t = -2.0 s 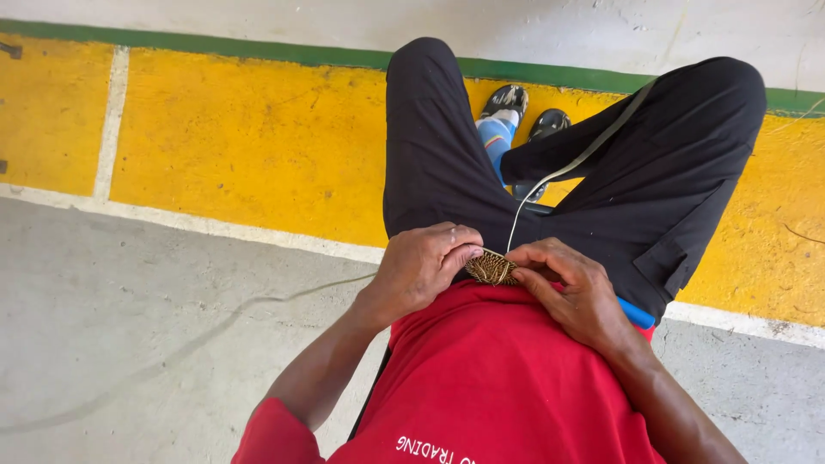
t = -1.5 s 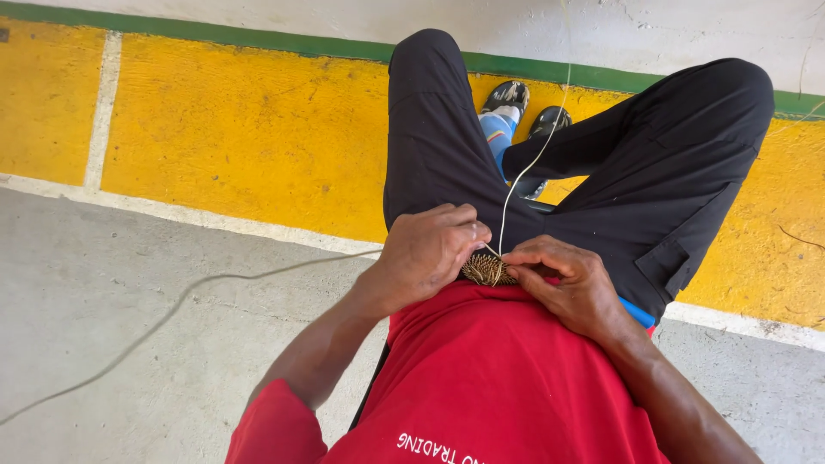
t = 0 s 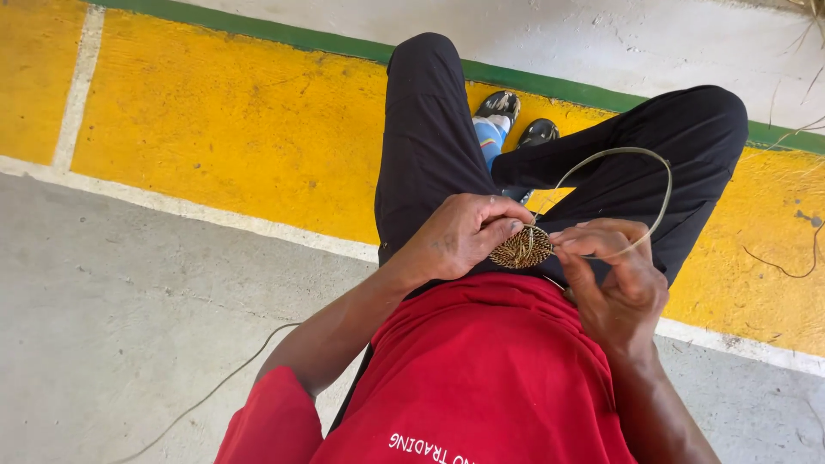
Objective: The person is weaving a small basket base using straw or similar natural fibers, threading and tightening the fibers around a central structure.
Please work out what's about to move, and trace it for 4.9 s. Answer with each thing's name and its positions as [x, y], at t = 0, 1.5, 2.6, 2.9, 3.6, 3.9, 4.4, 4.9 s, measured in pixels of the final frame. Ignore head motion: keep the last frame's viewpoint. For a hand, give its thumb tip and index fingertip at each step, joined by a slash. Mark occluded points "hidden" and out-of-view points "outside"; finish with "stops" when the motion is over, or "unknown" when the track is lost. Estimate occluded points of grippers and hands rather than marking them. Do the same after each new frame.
small round woven basket base: [520, 246] [528, 249] [523, 268] [524, 296] [511, 292] [515, 292] [511, 277] [521, 282]
pale flat weaving strand: [651, 155] [685, 180] [650, 246] [570, 405] [556, 388] [521, 365] [538, 249] [506, 308]
left hand: [519, 226]/[530, 219] [529, 235]/[538, 221] [522, 262]/[540, 238] [505, 304]/[530, 272] [508, 291]/[507, 276] [508, 290]/[512, 279] [506, 265]/[512, 260] [506, 274]/[520, 264]
right hand: [555, 245]/[564, 243] [541, 251]/[551, 240] [534, 281]/[534, 267] [527, 292]/[516, 272] [522, 282]/[518, 285] [539, 249]/[543, 244] [531, 265]/[536, 237] [536, 257]/[532, 259]

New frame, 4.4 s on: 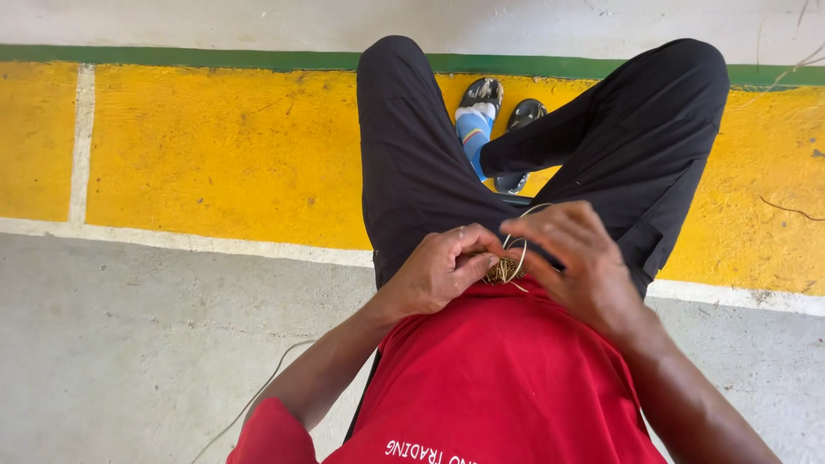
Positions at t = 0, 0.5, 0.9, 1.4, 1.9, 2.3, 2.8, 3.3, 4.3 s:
small round woven basket base: [501, 269] [512, 274] [524, 276] [527, 279] [508, 268] [506, 264] [504, 265] [522, 272] [538, 286]
pale flat weaving strand: [522, 238] [502, 301] [511, 202] [499, 190] [607, 178] [586, 159] [587, 182] [563, 352] [531, 180]
left hand: [494, 259]/[500, 253] [495, 267]/[509, 256] [504, 274]/[521, 263] [511, 274]/[528, 267] [505, 253]/[512, 252] [504, 247]/[516, 244] [505, 249]/[518, 239] [512, 263]/[530, 255] [527, 269]/[545, 264]
right hand: [518, 256]/[518, 227] [525, 246]/[522, 248] [502, 214]/[526, 230] [480, 46]/[503, 73] [653, 118]/[628, 88] [544, 259]/[544, 245] [532, 268]/[529, 259] [533, 243]/[520, 237] [541, 47]/[553, 81]

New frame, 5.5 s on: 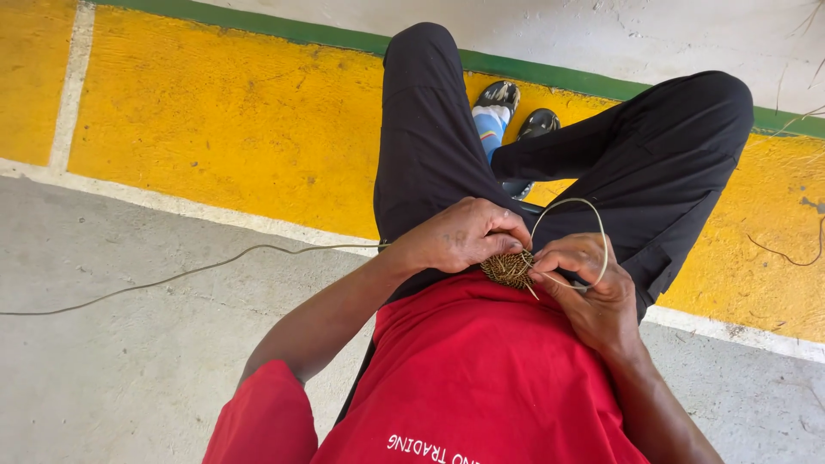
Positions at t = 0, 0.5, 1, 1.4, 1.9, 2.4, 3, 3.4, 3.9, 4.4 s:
small round woven basket base: [508, 267] [507, 268] [512, 269] [513, 272] [546, 290] [532, 287] [533, 293] [528, 289] stops
pale flat weaving strand: [586, 202] [581, 215] [585, 237] [578, 237] [535, 344] [600, 243] [549, 204] [639, 182] [635, 204] [638, 228]
left hand: [521, 248]/[529, 245] [523, 248]/[533, 243] [513, 252]/[530, 247] [514, 257]/[531, 247] [530, 264]/[551, 257] [524, 269]/[543, 265] [527, 276]/[544, 275] [528, 268]/[536, 264] [525, 266]/[539, 265] [530, 267]/[543, 264]
right hand: [532, 275]/[537, 266] [527, 268]/[531, 257] [527, 276]/[535, 264] [528, 266]/[537, 256] [548, 260]/[546, 252] [545, 238]/[534, 238] [570, 119]/[588, 149] [653, 298]/[653, 286] [571, 282]/[575, 271] [543, 293]/[546, 276]

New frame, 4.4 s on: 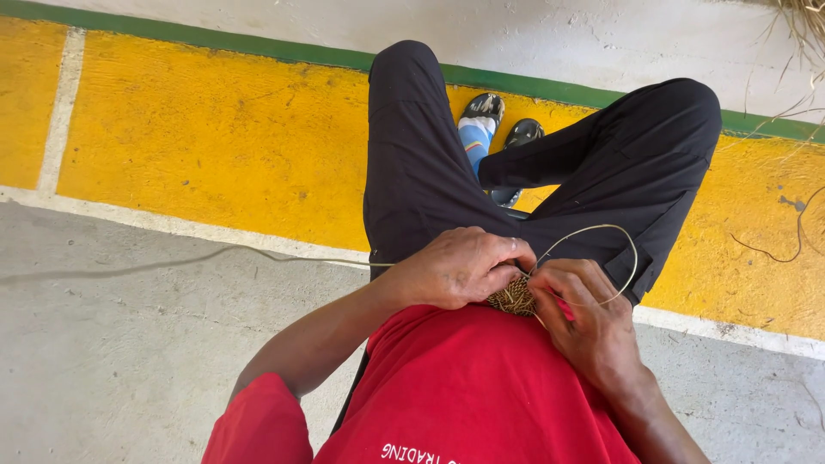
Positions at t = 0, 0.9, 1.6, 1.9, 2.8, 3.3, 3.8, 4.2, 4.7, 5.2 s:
small round woven basket base: [513, 295] [538, 247] [512, 262] [525, 261] [509, 299] [507, 296] [522, 260] [532, 290] [516, 257] [517, 247]
pale flat weaving strand: [619, 228] [611, 370] [597, 250] [598, 362] [584, 375] [540, 234] [549, 186] [541, 217] [567, 167] [592, 130]
left hand: [518, 270]/[531, 266] [501, 262]/[502, 248] [497, 264]/[497, 249] [516, 273]/[503, 261] [507, 289]/[510, 277] [507, 279]/[511, 280] [507, 236]/[518, 236] [520, 265]/[531, 267] [509, 235]/[517, 239] [511, 225]/[526, 222]
right hand: [532, 294]/[534, 278] [561, 260]/[556, 244] [531, 285]/[527, 258] [530, 277]/[546, 261] [525, 281]/[519, 278] [595, 189]/[592, 195] [553, 209]/[532, 199] [565, 156]/[578, 186] [660, 24]/[632, 69] [553, 229]/[559, 214]

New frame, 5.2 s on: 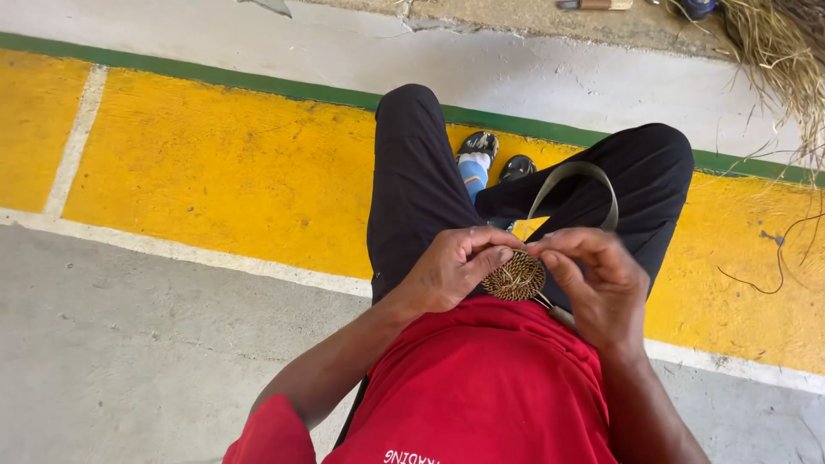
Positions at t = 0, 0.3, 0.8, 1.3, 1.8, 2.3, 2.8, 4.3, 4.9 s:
small round woven basket base: [514, 275] [515, 278] [508, 284] [522, 315] [535, 302] [543, 293] [513, 273] [508, 320] [513, 316]
pale flat weaving strand: [583, 168] [584, 196] [579, 236] [529, 364] [558, 234] [540, 202] [603, 203] [513, 361] [547, 250]
left hand: [509, 253]/[523, 251] [512, 253]/[525, 252] [511, 258]/[523, 252] [517, 292]/[535, 288] [524, 283]/[541, 279] [527, 274]/[541, 267] [508, 248]/[517, 249] [513, 307]/[531, 302] [512, 300]/[527, 298]
right hand: [548, 258]/[554, 243] [538, 261]/[541, 253] [520, 277]/[524, 263] [534, 290]/[525, 277] [571, 250]/[551, 231] [573, 97]/[577, 136] [814, 262]/[738, 221] [529, 300]/[520, 290] [577, 229]/[575, 228]

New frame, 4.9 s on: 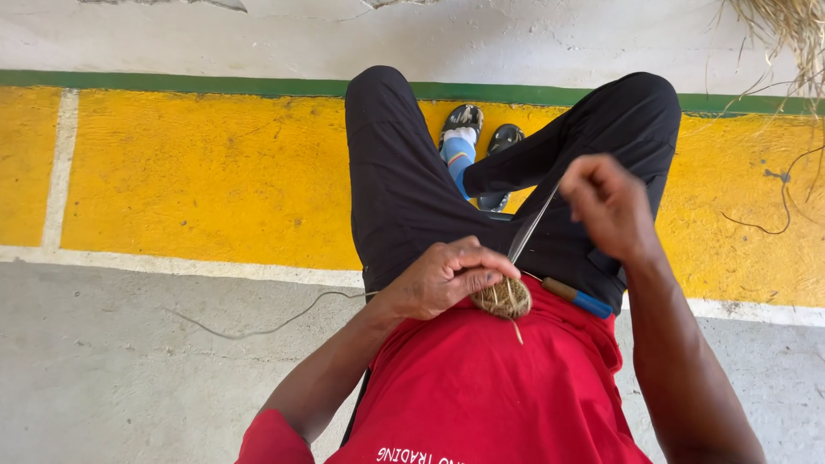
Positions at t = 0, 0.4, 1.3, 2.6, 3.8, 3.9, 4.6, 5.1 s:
small round woven basket base: [501, 296] [524, 282] [508, 258] [497, 265] [491, 278] [491, 282] [484, 286] [494, 286]
pale flat weaving strand: [532, 226] [530, 235] [557, 146] [543, 210] [539, 325] [541, 328] [536, 333] [539, 326]
left hand: [499, 281]/[514, 277] [515, 264]/[530, 258] [492, 235]/[507, 228] [495, 247]/[508, 231] [470, 289]/[465, 272] [459, 294]/[460, 291] [484, 301]/[456, 298] [482, 282]/[497, 269]
right hand: [561, 200]/[559, 199] [536, 196]/[545, 218] [584, 266]/[585, 252] [523, 249]/[512, 245] [517, 292]/[514, 276] [518, 291]/[515, 279] [512, 298]/[509, 287] [514, 289]/[508, 277]

